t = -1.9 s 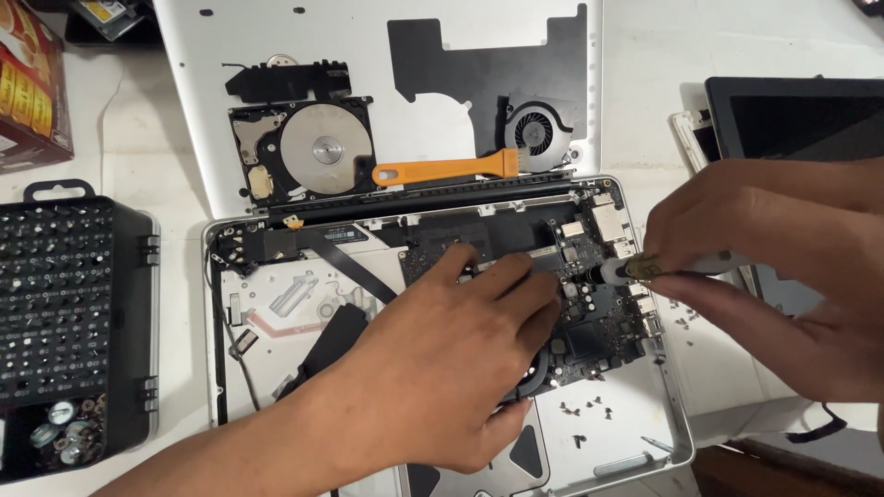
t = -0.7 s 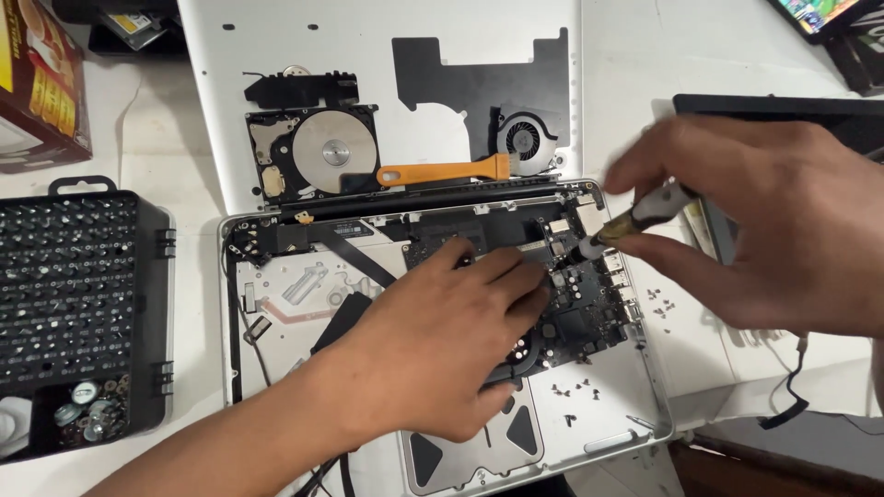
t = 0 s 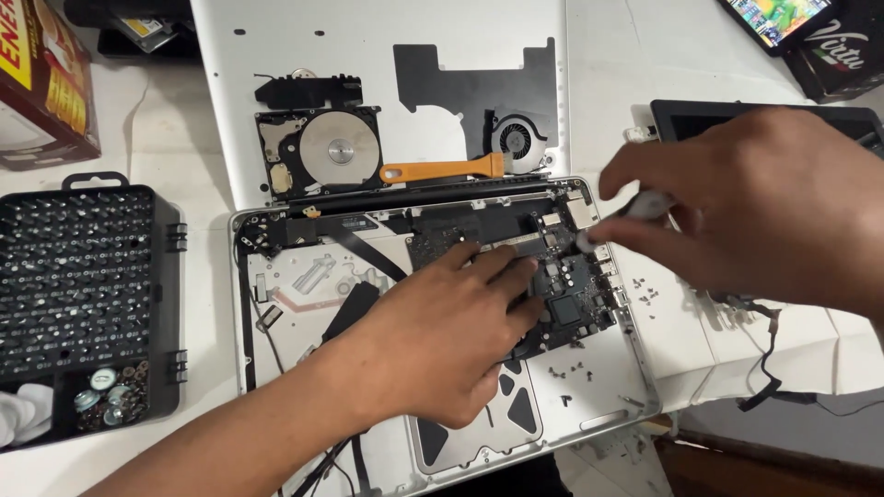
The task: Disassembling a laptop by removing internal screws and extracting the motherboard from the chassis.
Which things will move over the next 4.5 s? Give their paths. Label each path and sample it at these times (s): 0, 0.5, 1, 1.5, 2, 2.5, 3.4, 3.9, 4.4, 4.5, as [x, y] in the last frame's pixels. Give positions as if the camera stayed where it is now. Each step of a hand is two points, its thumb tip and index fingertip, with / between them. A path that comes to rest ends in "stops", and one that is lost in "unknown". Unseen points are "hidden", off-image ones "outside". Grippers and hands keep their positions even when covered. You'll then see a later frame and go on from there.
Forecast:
grey and black precision screwdriver: [617, 222] [672, 209] [788, 367] [709, 356] [701, 359] [699, 361] outside outside outside outside
left hand: [490, 370]/[525, 309] [512, 383]/[529, 307] [512, 289]/[548, 267] [511, 259]/[536, 251] [522, 261]/[523, 271] [541, 245]/[536, 251] outside outside outside outside
right hand: [604, 247]/[607, 208] [670, 227]/[665, 180] [798, 374]/[832, 375] [720, 363]/[739, 359] [711, 367]/[727, 361] [709, 367]/[723, 363] outside outside outside outside

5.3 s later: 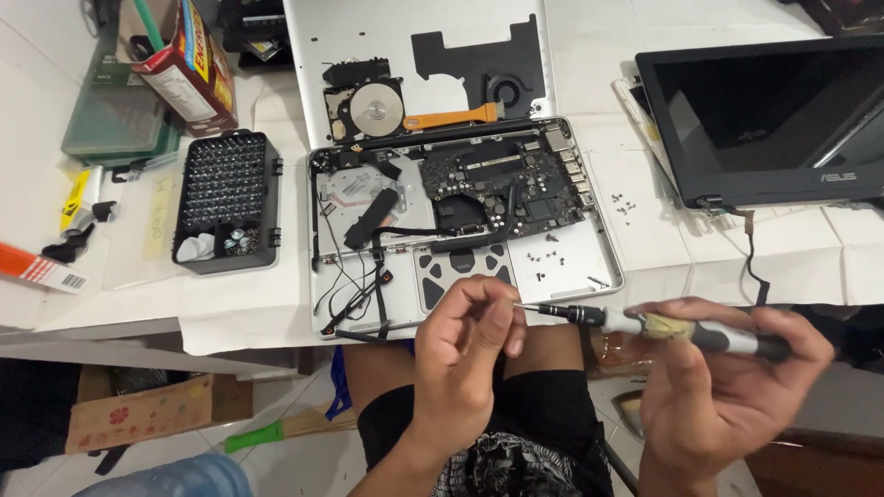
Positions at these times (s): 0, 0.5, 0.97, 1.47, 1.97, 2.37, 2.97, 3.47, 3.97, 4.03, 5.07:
grey and black precision screwdriver: [667, 327] [658, 248] [651, 98] [599, 77] [613, 170] [642, 192] [651, 169] [708, 216] [656, 173] [653, 172] [641, 166]
tiny screw: [518, 305] [520, 251] [551, 154] hidden hidden hidden hidden hidden hidden hidden hidden
left hand: [507, 307]/[518, 309] [465, 250]/[478, 236] [524, 269]/[526, 208] [500, 239]/[523, 208] [510, 223]/[517, 197] [515, 230]/[519, 196] [509, 220]/[520, 197] [513, 217]/[518, 198] [510, 205]/[506, 205] [510, 210]/[508, 205] [512, 221]/[514, 207]
right hand: [686, 335]/[761, 321] [674, 248]/[735, 225] [671, 89]/[707, 17] [610, 73]/[634, 11] [619, 154]/[608, 171] [649, 186]/[631, 196] [625, 275]/[642, 147] [718, 265]/[681, 200] [633, 276]/[650, 153] [631, 276]/[643, 151] [609, 243]/[640, 147]

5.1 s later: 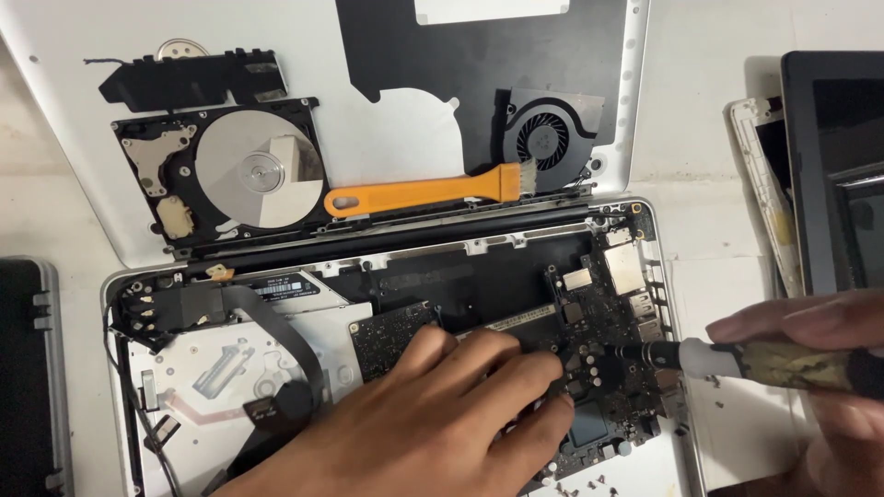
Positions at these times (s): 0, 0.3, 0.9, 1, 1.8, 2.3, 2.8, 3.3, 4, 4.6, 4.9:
grey and black precision screwdriver: [794, 366] [794, 369] [781, 364] [776, 362] [780, 360] [780, 359] [782, 356] [769, 354] [750, 370] [708, 352] [705, 349]
left hand: [548, 486]/[546, 419] [539, 494]/[555, 402] [536, 436]/[541, 394] [528, 452]/[518, 420] [536, 442]/[552, 395] [542, 457]/[541, 410] [551, 445]/[564, 382] [557, 447]/[560, 390] [554, 454]/[553, 401] outside/[539, 407] outside/[539, 402]
right hand: outside/[796, 321] [720, 491]/[800, 318] [752, 425]/[790, 324] [806, 380]/[785, 325] [798, 385]/[793, 324] [810, 383]/[795, 324] [796, 391]/[791, 318] [801, 373]/[784, 322] [785, 396]/[750, 334] [700, 385]/[685, 322] [736, 331]/[671, 323]

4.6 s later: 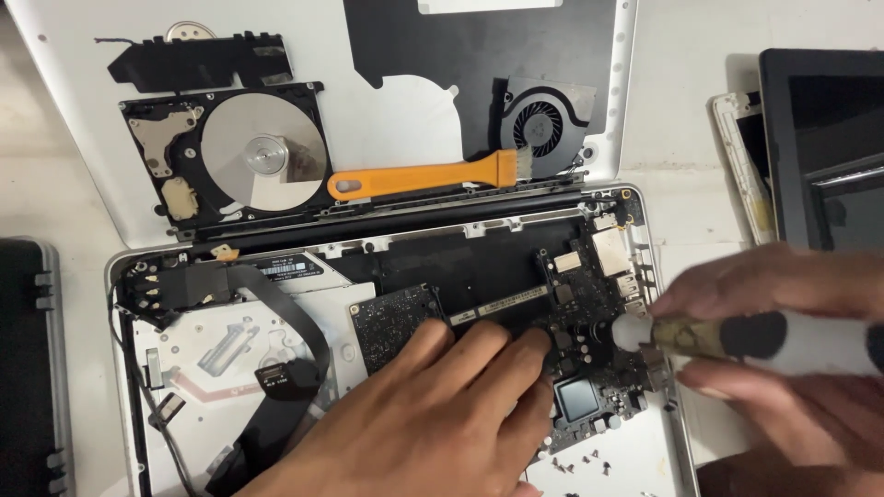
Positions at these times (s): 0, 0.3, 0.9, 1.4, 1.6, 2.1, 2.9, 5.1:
grey and black precision screwdriver: [691, 337] [688, 336] [683, 343] [668, 351] [670, 347] [688, 325] [684, 333] [691, 323]
left hand: [555, 483]/[531, 385] [516, 492]/[531, 382] [515, 485]/[530, 385] [510, 490]/[527, 384] [513, 482]/[522, 384] [518, 485]/[527, 374] [521, 470]/[531, 376] [514, 489]/[525, 387]
right hand: [683, 368]/[669, 309] [717, 317]/[656, 312] [694, 379]/[661, 317] [637, 388]/[663, 326] [649, 391]/[666, 317] [708, 383]/[660, 336] [685, 301]/[651, 311] [696, 345]/[666, 276]

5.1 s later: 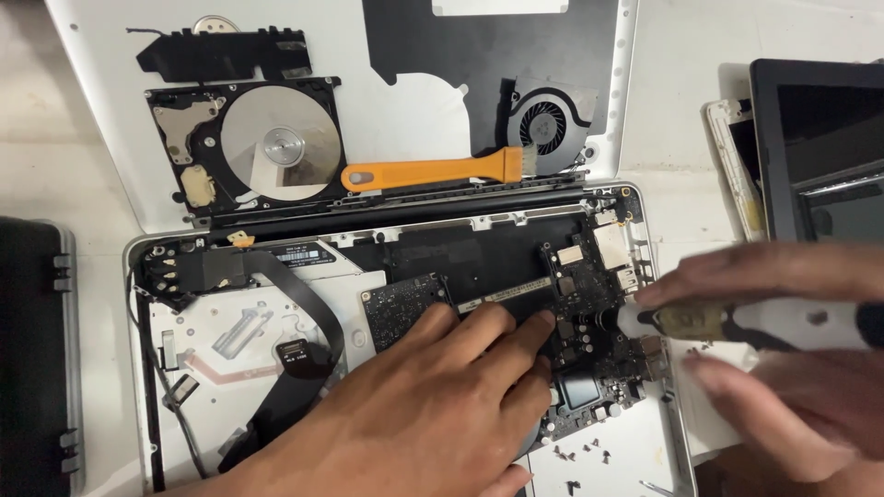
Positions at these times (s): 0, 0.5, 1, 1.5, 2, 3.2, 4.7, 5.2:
grey and black precision screwdriver: [691, 320] [681, 330] [668, 338] [664, 337] [667, 332] [668, 324] [655, 347] [661, 334]
left hand: [523, 474]/[534, 376] [518, 468]/[532, 373] [518, 477]/[533, 379] [514, 478]/[535, 375] [513, 479]/[531, 378] [509, 496]/[545, 366] [549, 421]/[534, 405] [551, 487]/[536, 324]
right hand: [696, 341]/[667, 275] [684, 321]/[652, 321] [695, 360]/[654, 323] [746, 351]/[704, 311] [659, 380]/[685, 308] [745, 322]/[680, 302] [699, 330]/[658, 330] [840, 319]/[667, 296]

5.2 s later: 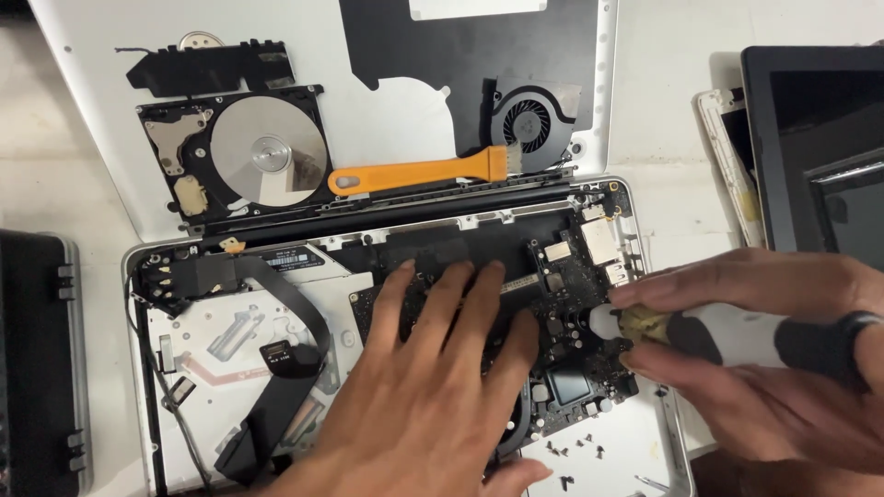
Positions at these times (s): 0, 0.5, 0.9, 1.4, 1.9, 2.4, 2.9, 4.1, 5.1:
grey and black precision screwdriver: [645, 326] [655, 331] [656, 331] [667, 337] [651, 329] [656, 338] [664, 332] [670, 293] [706, 302]
left hand: [545, 482]/[524, 320] [533, 444]/[530, 367] [530, 450]/[530, 368] [542, 438]/[523, 325] [545, 450]/[520, 327] [542, 473]/[518, 330] [523, 479]/[509, 344] [517, 490]/[508, 356] outside/[523, 326]
right hand: [813, 305]/[655, 287] [671, 308]/[626, 304] [746, 365]/[658, 307] [670, 305]/[629, 310] [734, 343]/[649, 311] [781, 361]/[656, 308] [724, 373]/[669, 306] [648, 299]/[651, 272] [714, 289]/[685, 290]

